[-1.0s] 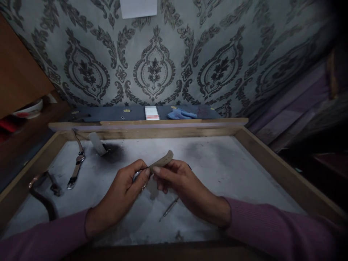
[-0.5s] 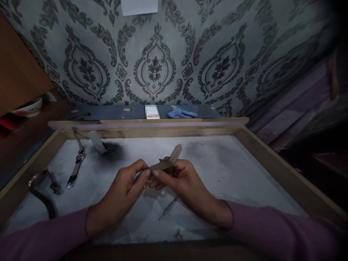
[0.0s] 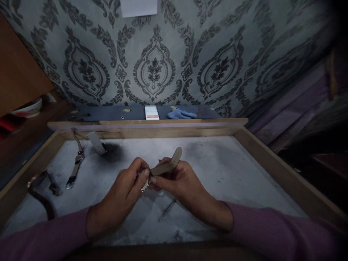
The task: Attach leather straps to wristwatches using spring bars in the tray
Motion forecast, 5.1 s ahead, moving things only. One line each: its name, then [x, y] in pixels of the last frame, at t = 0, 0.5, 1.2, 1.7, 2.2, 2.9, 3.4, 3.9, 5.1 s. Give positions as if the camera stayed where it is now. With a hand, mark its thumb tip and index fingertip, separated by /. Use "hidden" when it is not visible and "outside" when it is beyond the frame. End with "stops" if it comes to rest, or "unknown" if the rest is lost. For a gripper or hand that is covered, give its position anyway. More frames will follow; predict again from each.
left hand: [149, 170]/[149, 180] [149, 171]/[151, 181] [147, 169]/[149, 178] [147, 167]/[148, 178] [151, 180]/[153, 173] [148, 177]/[151, 170] [150, 179]/[153, 174] [152, 176]/[149, 188] [155, 176]/[153, 188]
right hand: [147, 179]/[152, 179] [147, 183]/[155, 177] [148, 173]/[146, 176] [148, 174]/[147, 178] [150, 172]/[151, 179] [149, 172]/[150, 180] [150, 175]/[153, 183] [149, 177]/[151, 184] [152, 172]/[154, 184]

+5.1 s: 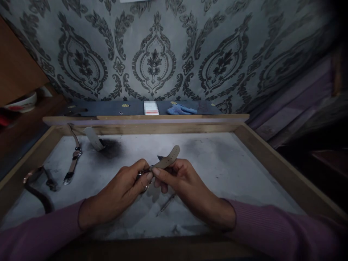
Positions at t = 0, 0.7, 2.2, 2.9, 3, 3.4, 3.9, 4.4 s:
metal wristwatch: [144, 182] [142, 180] [136, 173] [138, 177] [138, 178] [140, 181] stops
beige leather strap: [167, 159] [161, 157] [153, 150] [155, 154] [157, 155] [159, 158] stops
flat black blade: [161, 158] [161, 158] [158, 166] [150, 174] stops
left hand: [154, 173]/[152, 185] [149, 168]/[144, 182] [144, 161]/[137, 175] [146, 164]/[140, 177] [147, 165]/[140, 179] [149, 168]/[143, 182] stops
right hand: [151, 168]/[153, 181] [145, 181]/[152, 187] [166, 165]/[164, 171] [160, 173]/[153, 179] [161, 173]/[154, 180] [160, 174]/[153, 180] [159, 177]/[150, 179] [162, 177]/[153, 182]

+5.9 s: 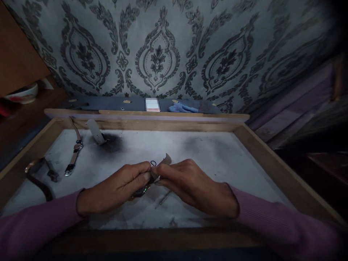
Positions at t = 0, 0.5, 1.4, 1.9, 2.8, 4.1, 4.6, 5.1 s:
metal wristwatch: [142, 190] [142, 193] [140, 193] [139, 192] [135, 186] [136, 193] [139, 195] [140, 196]
beige leather strap: [164, 162] [164, 164] [166, 166] [166, 167] [158, 166] [156, 179] [155, 182] [156, 183]
flat black blade: [156, 179] [156, 182] [156, 185] [155, 185] [163, 183] [160, 196] stops
left hand: [153, 173]/[152, 188] [153, 176]/[149, 191] [154, 180]/[145, 192] [154, 180]/[143, 193] [150, 175]/[139, 187] [153, 178]/[147, 192] [155, 183]/[145, 196] [155, 183]/[146, 196]
right hand: [158, 180]/[160, 184] [158, 182]/[163, 189] [162, 183]/[157, 189] [166, 184]/[158, 191] [165, 181]/[161, 182] [150, 186]/[155, 183] [153, 186]/[163, 197] [154, 190]/[162, 192]

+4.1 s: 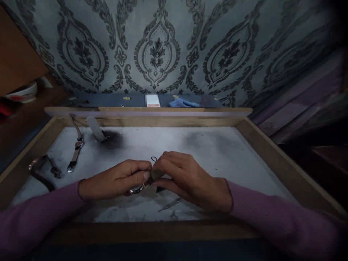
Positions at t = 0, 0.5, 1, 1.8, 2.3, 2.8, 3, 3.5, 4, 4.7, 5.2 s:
metal wristwatch: [137, 188] [140, 190] [140, 191] [140, 190] [137, 186] [137, 185] [136, 184] [137, 181] [136, 174] [138, 179] [138, 183]
beige leather strap: [156, 174] [155, 177] [157, 177] [159, 178] [161, 170] [164, 169] [164, 168] [163, 163] [159, 154] [152, 167] hidden
flat black blade: [161, 189] [161, 189] [161, 189] [161, 189] [161, 189] [172, 184] [172, 181] [169, 178] [157, 171] [152, 170] [151, 174]
left hand: [154, 173]/[148, 187] [155, 178]/[146, 190] [156, 178]/[147, 190] [156, 179]/[146, 190] [153, 172]/[142, 185] [154, 172]/[142, 185] [152, 174]/[141, 186] [152, 167]/[142, 179] [152, 159]/[142, 172] [152, 165]/[148, 176] [154, 171]/[150, 180]
right hand: [151, 181]/[156, 178] [154, 181]/[164, 191] [154, 184]/[163, 187] [153, 183]/[164, 187] [173, 178]/[170, 174] [184, 184]/[184, 183] [185, 183]/[189, 185] [183, 184]/[183, 189] [155, 176]/[153, 184] [153, 176]/[151, 178] [155, 180]/[160, 186]

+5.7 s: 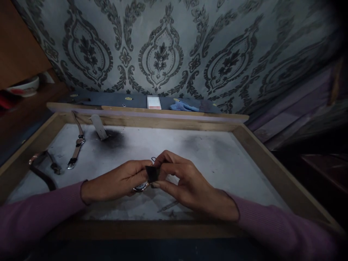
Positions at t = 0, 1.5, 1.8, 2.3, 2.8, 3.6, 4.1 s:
metal wristwatch: [140, 186] [140, 195] [140, 196] [139, 192] [138, 191] [140, 193] [141, 194]
flat black blade: [152, 174] [151, 187] [149, 188] [147, 185] [149, 181] [147, 184] [146, 188]
left hand: [157, 172]/[153, 184] [159, 179]/[154, 192] [161, 183]/[152, 195] [164, 184]/[153, 192] [163, 183]/[154, 189] [162, 190]/[155, 192] [164, 193]/[154, 193]
right hand: [153, 182]/[163, 189] [158, 188]/[152, 191] [160, 190]/[154, 197] [156, 188]/[152, 191] [158, 184]/[154, 190] [159, 186]/[154, 195] [159, 187]/[156, 198]

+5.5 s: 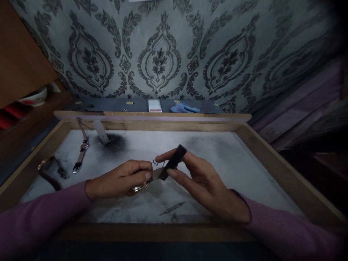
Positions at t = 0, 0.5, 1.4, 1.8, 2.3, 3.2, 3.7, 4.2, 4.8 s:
metal wristwatch: [140, 186] [138, 177] [141, 182] [141, 184] [142, 184] [144, 190] [144, 190] [142, 190] [140, 188]
beige leather strap: [158, 173] [160, 156] hidden hidden hidden hidden hidden hidden [158, 174]
flat black blade: [173, 162] [183, 144] [156, 169] [159, 168] [156, 169] [152, 173] [152, 175] [150, 175] [171, 157]
left hand: [156, 173]/[147, 184] [150, 161]/[141, 175] [157, 167]/[152, 173] [158, 168]/[149, 176] [162, 172]/[152, 177] [161, 173]/[152, 183] [160, 174]/[155, 182] [163, 176]/[154, 184] [156, 173]/[147, 183]
right hand: [169, 170]/[161, 162] [179, 150]/[186, 157] [158, 174]/[156, 178] [158, 173]/[161, 182] [157, 174]/[157, 179] [157, 179]/[161, 186] [158, 179]/[158, 185] [157, 181]/[161, 189] [172, 165]/[171, 170]

